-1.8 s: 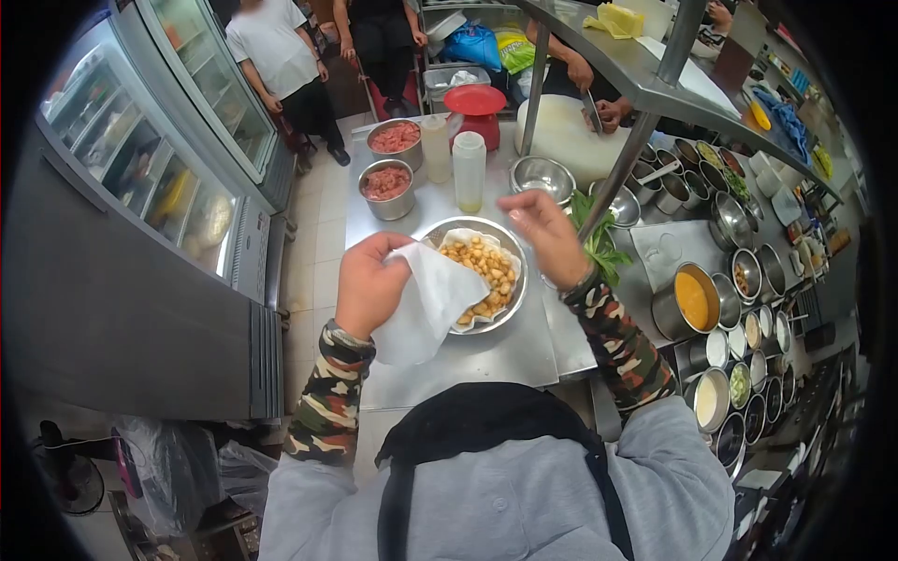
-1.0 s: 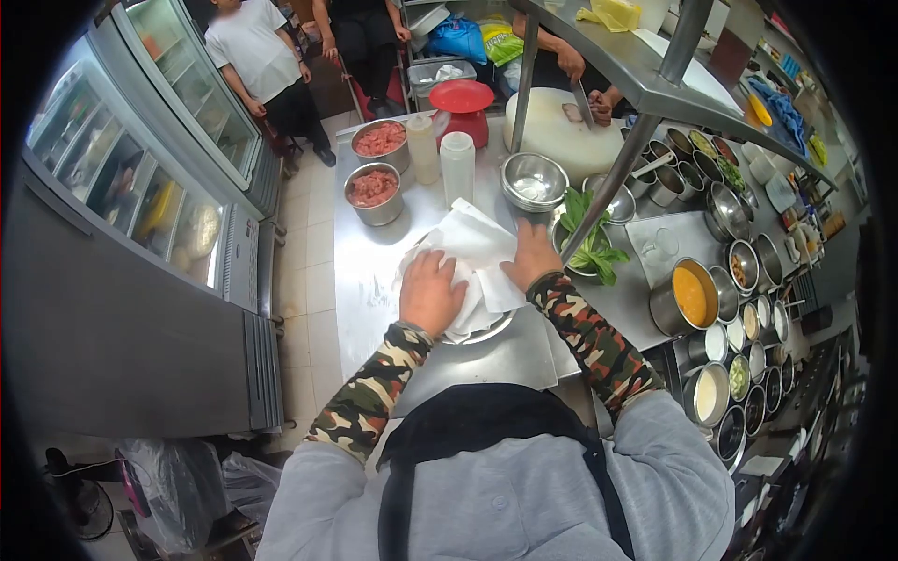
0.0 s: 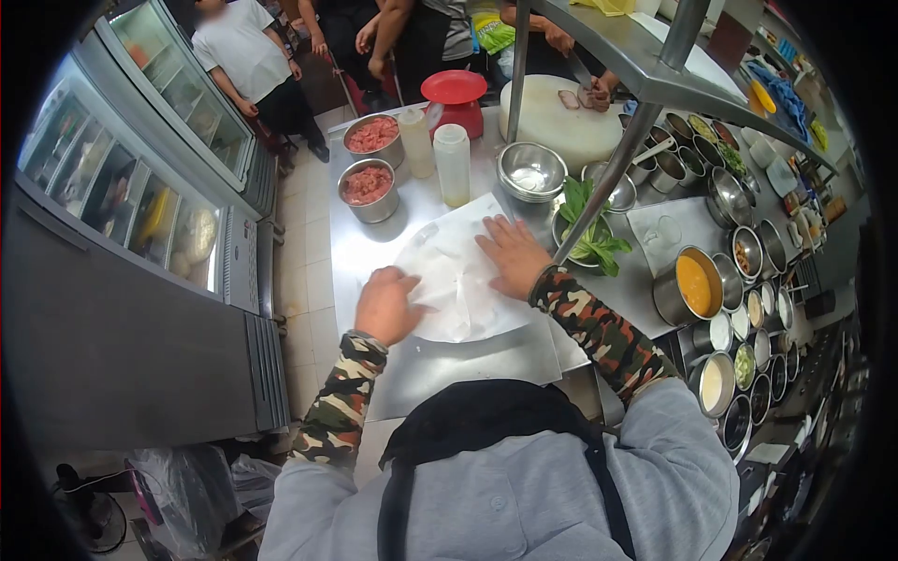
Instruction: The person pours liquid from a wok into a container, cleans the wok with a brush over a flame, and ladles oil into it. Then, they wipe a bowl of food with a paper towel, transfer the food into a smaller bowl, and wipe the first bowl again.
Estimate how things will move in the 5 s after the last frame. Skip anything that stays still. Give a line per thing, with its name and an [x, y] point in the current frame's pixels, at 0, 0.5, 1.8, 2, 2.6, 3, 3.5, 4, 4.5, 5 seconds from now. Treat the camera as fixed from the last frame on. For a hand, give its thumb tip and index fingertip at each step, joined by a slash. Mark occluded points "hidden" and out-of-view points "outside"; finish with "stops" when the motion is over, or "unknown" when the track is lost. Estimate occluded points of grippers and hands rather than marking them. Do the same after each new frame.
white paper towel: [456, 273] [454, 263] [450, 289] [451, 285] [484, 290] [486, 294] [499, 294] [488, 299] [508, 321] hidden
large steel bowl of fried food: [457, 283] [457, 283] [450, 290] [449, 285] [453, 284] [454, 278] [455, 278] [444, 263] [451, 262] [458, 266]
left hand: [414, 302]/[412, 284] [469, 306]/[447, 252] [380, 291]/[394, 306] [373, 295]/[387, 302] [382, 283]/[396, 290] [391, 278]/[395, 289] [387, 308]/[392, 324] [384, 297]/[391, 310] [385, 298]/[392, 309] [390, 292]/[395, 303]
right hand: [493, 275]/[481, 233] [457, 288]/[459, 250] [517, 257]/[523, 272] [520, 262]/[523, 278] [522, 252]/[526, 267] [516, 253]/[520, 266] [529, 252]/[534, 266] [515, 247]/[523, 259] [526, 264]/[533, 281] [531, 263]/[537, 280]

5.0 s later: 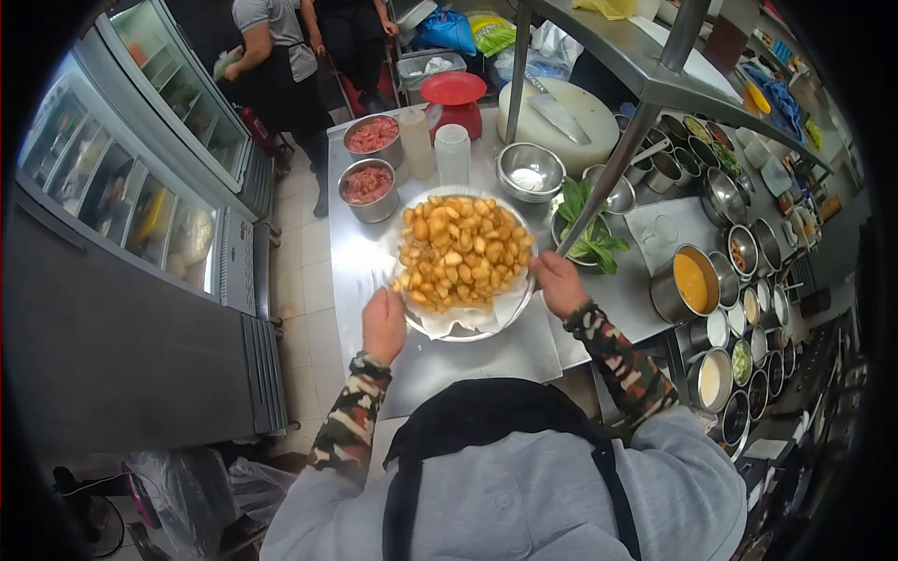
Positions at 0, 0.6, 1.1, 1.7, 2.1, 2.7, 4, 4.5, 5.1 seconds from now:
white paper towel: hidden hidden hidden hidden hidden hidden [453, 317] [474, 270] [473, 258]
large steel bowl of fried food: [460, 264] [457, 269] [466, 271] [460, 257] [463, 273] [458, 256] [465, 277] stops
left hand: [393, 290]/[397, 301] [399, 287]/[406, 303] [408, 289]/[415, 301] [394, 287]/[401, 302] [402, 296]/[411, 310] [395, 290]/[403, 303] [415, 299]/[419, 315] stops
right hand: [532, 260]/[538, 277] [521, 258]/[526, 271] [531, 256]/[537, 268] [531, 256]/[536, 269] [529, 266]/[535, 279] [531, 261]/[538, 274] [458, 308]/[459, 304] [506, 220]/[510, 220] [461, 285]/[464, 248]

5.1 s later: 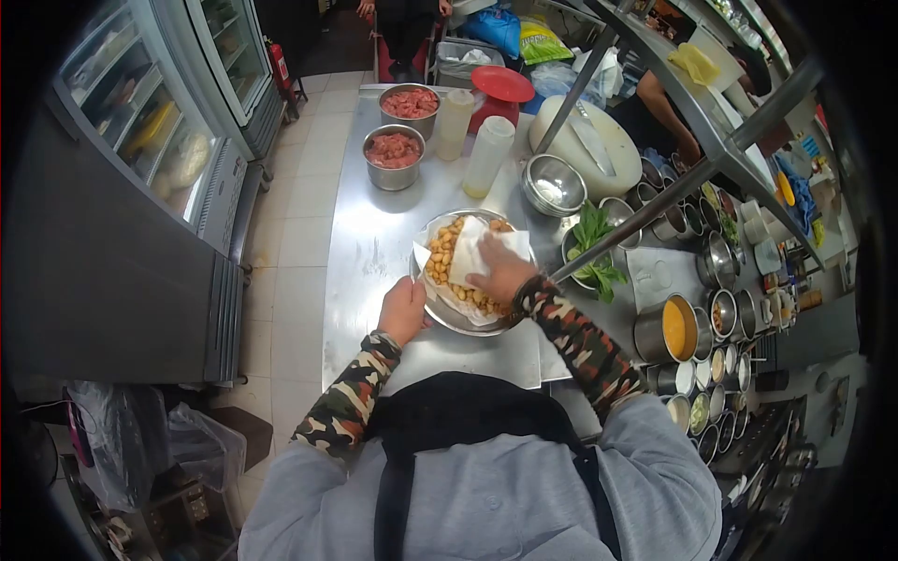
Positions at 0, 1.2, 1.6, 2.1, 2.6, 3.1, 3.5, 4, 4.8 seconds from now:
white paper towel: [484, 252] [483, 268] [451, 281] [487, 248] [455, 249] [465, 275] [489, 261] [457, 254] [436, 272]
large steel bowl of fried food: [474, 272] [468, 284] [462, 276] [455, 286] [463, 290] [457, 286] [451, 292] stops
left hand: [422, 281]/[420, 296] [420, 299]/[415, 313] [416, 303]/[413, 316] [410, 310]/[414, 318] [411, 308]/[414, 318] [409, 305]/[413, 315] [399, 309]/[404, 318] [402, 315]/[402, 326] [402, 305]/[403, 317]
right hand: [469, 276]/[479, 241] [494, 291]/[490, 285] [466, 289]/[457, 284] [483, 271]/[478, 268] [461, 268]/[451, 263] [472, 290]/[466, 287] [484, 281]/[478, 277] [463, 274]/[460, 271] [453, 290]/[441, 280]

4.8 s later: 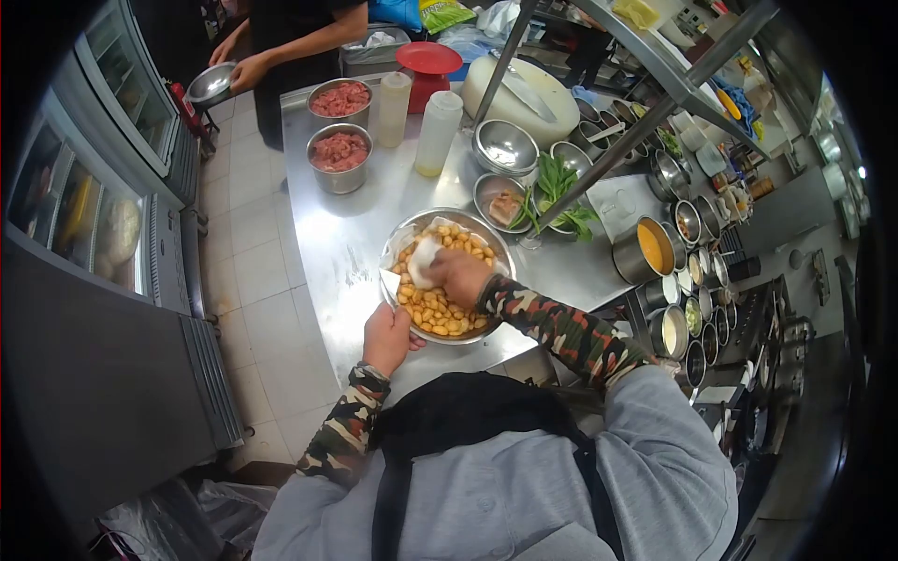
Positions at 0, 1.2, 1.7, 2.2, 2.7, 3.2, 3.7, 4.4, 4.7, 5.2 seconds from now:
white paper towel: [424, 261] [524, 332] [438, 506] hidden hidden hidden hidden hidden hidden hidden
long steel ladle with wooden handle: hidden hidden hidden hidden hidden outside outside outside [693, 557] hidden
bunched white cloth: hidden hidden hidden hidden [667, 512] [667, 512] [667, 512] [667, 512] [667, 512] [683, 498]
left hand: [403, 305]/[407, 316] [510, 365]/[507, 347] [437, 514]/[424, 509] outside [418, 530]/[411, 531] [519, 480]/[499, 483] [553, 410]/[541, 400] [648, 485]/[643, 478] [671, 514]/[677, 504] [680, 497]/[678, 496]
right hand: [447, 273]/[431, 268] [540, 324]/[536, 309] [506, 461]/[491, 451] [557, 466]/[561, 456] [583, 504]/[585, 498] [592, 522]/[593, 519] [569, 530]/[564, 535] outside [671, 557]/[671, 558] [668, 523]/[663, 518]

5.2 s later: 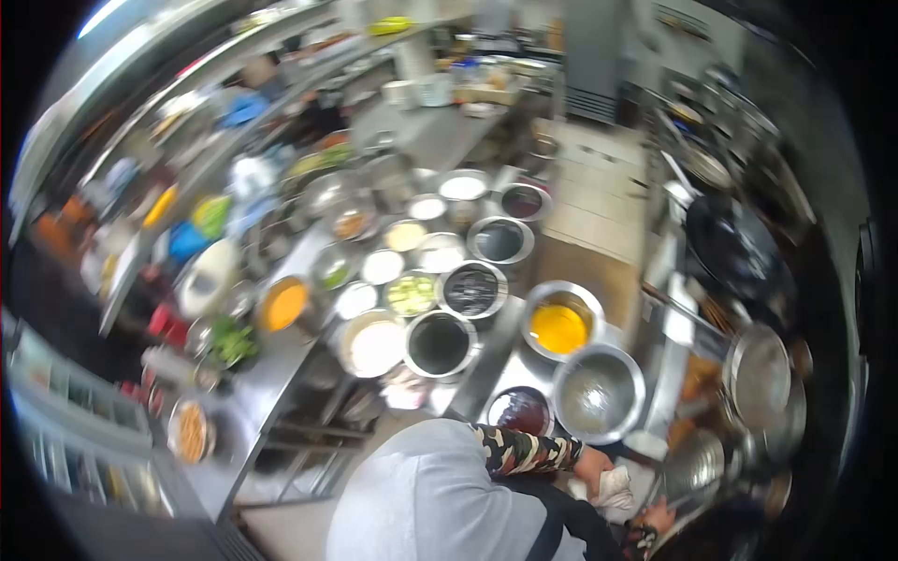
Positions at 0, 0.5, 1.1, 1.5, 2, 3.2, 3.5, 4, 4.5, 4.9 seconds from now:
bunched white cloth: [612, 489] [612, 487] outside outside outside [671, 529] [679, 532] outside outside [659, 553]
bamboo wok brush: hidden hidden outside hidden [734, 554] outside outside outside outside hidden
black wok with loop handles: outside outside outside outside outside [707, 550] [702, 551] outside outside outside
left hand: [591, 498]/[605, 489] [610, 483]/[636, 497] outside outside outside [672, 537]/[669, 535] [679, 539]/[677, 534] outside outside [657, 559]/[654, 554]
right hand: [670, 497]/[659, 494] [635, 541]/[635, 539] outside unknown

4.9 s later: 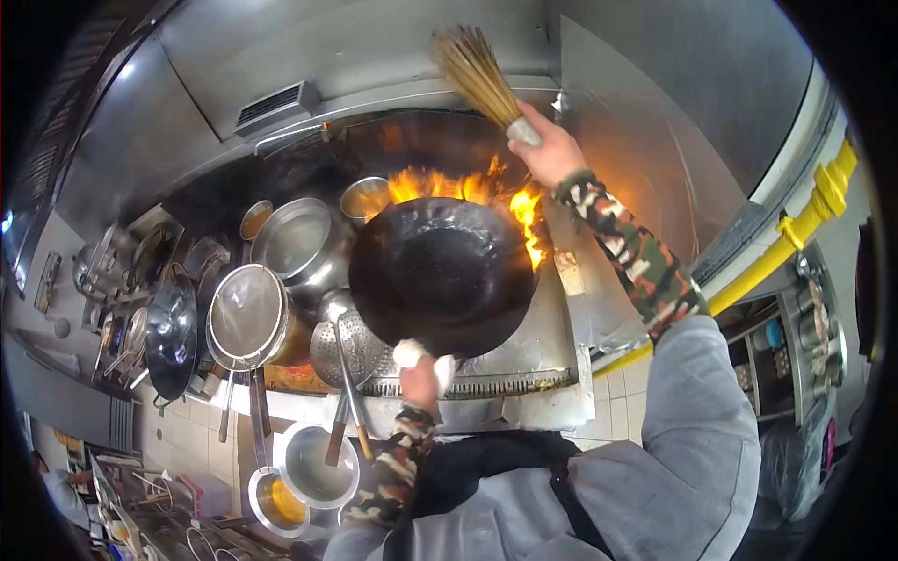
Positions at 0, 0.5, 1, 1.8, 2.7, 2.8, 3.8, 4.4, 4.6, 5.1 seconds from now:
bunched white cloth: [424, 360] [434, 353] [387, 399] [386, 417] [386, 417] [386, 417] [386, 417] [386, 417] hidden hidden
bamboo wok brush: [487, 87] [481, 306] [484, 265] [402, 275] [430, 329] [515, 253] hidden hidden hidden hidden
folded white towel: hidden hidden hidden hidden hidden hidden outside outside outside [388, 539]
left hand: [429, 361]/[428, 361] [453, 353]/[446, 353] [401, 391]/[388, 390] [381, 422]/[345, 403] [424, 448]/[416, 434] [410, 455]/[403, 449] outside outside outside [399, 541]/[382, 523]
right hand: [515, 148]/[520, 111] [502, 304]/[486, 286] [497, 282]/[493, 267] [448, 294]/[446, 275] [486, 332]/[467, 307] [542, 271]/[533, 251] [439, 501]/[417, 497] outside outside [396, 533]/[369, 526]

